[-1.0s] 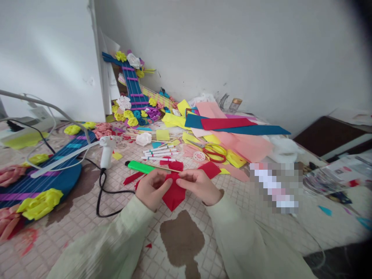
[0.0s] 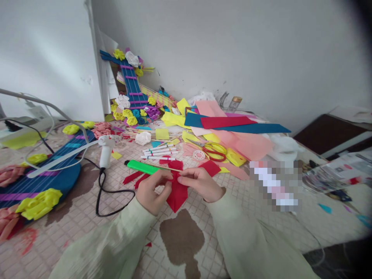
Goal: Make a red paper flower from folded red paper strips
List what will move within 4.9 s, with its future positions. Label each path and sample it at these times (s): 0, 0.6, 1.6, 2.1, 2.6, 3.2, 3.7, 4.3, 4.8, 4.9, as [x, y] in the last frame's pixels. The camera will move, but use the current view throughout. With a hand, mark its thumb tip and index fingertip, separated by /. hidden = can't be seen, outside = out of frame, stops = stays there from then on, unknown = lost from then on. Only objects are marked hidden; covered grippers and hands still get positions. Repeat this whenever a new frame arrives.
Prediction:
left hand: [168, 184]/[172, 180] [173, 182]/[172, 177] [174, 182]/[171, 176] [174, 181]/[174, 179] [175, 182]/[174, 184] [175, 179]/[173, 181] [175, 180]/[174, 183] [175, 180]/[174, 185] [175, 180]/[173, 186] [175, 180]/[171, 188]
right hand: [177, 179]/[176, 178] [177, 179]/[176, 180] [176, 181]/[173, 178] [174, 187]/[172, 181] [174, 188]/[175, 180] [174, 190]/[174, 179] [175, 186]/[176, 177] [177, 183]/[178, 175] stops

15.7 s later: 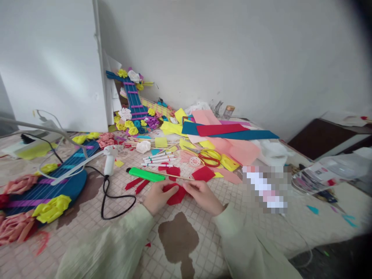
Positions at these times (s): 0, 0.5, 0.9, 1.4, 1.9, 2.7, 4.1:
left hand: [179, 187]/[180, 189] [177, 185]/[179, 189] [174, 187]/[176, 185] [171, 184]/[175, 185] [173, 188]/[175, 183] [167, 186]/[171, 182] [170, 210]/[175, 208]
right hand: [184, 186]/[182, 194] [182, 193]/[181, 190] [189, 192]/[184, 182] [188, 199]/[183, 201] [189, 198]/[180, 199] [190, 198]/[185, 203] [189, 205]/[184, 206]

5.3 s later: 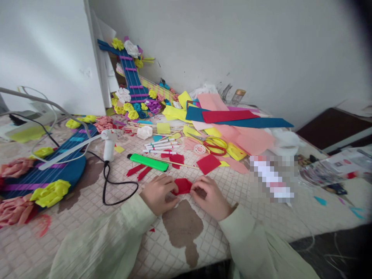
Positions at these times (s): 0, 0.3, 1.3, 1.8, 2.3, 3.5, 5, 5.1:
left hand: [178, 198]/[177, 195] [177, 193]/[177, 194] [174, 193]/[175, 194] [177, 192]/[175, 194] stops

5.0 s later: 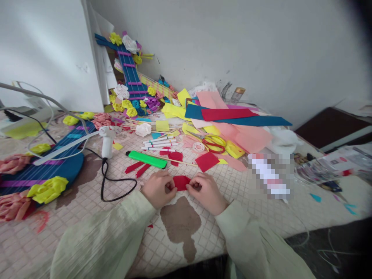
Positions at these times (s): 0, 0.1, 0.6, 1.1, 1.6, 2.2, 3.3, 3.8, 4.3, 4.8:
left hand: [175, 187]/[172, 191] [175, 187]/[172, 191] [174, 188]/[172, 188] [172, 188]/[171, 187] [172, 189]/[169, 187] [171, 189]/[171, 179] [177, 174]/[177, 177] [174, 175]/[179, 174] [171, 187]/[176, 186] [175, 186]/[176, 181]
right hand: [189, 184]/[192, 190] [189, 184]/[192, 190] [188, 184]/[192, 190] [187, 191]/[177, 192] [197, 190]/[188, 193] [187, 175]/[181, 170] [191, 168]/[188, 165] [192, 179]/[185, 182] [194, 183]/[192, 183] [193, 180]/[192, 182]

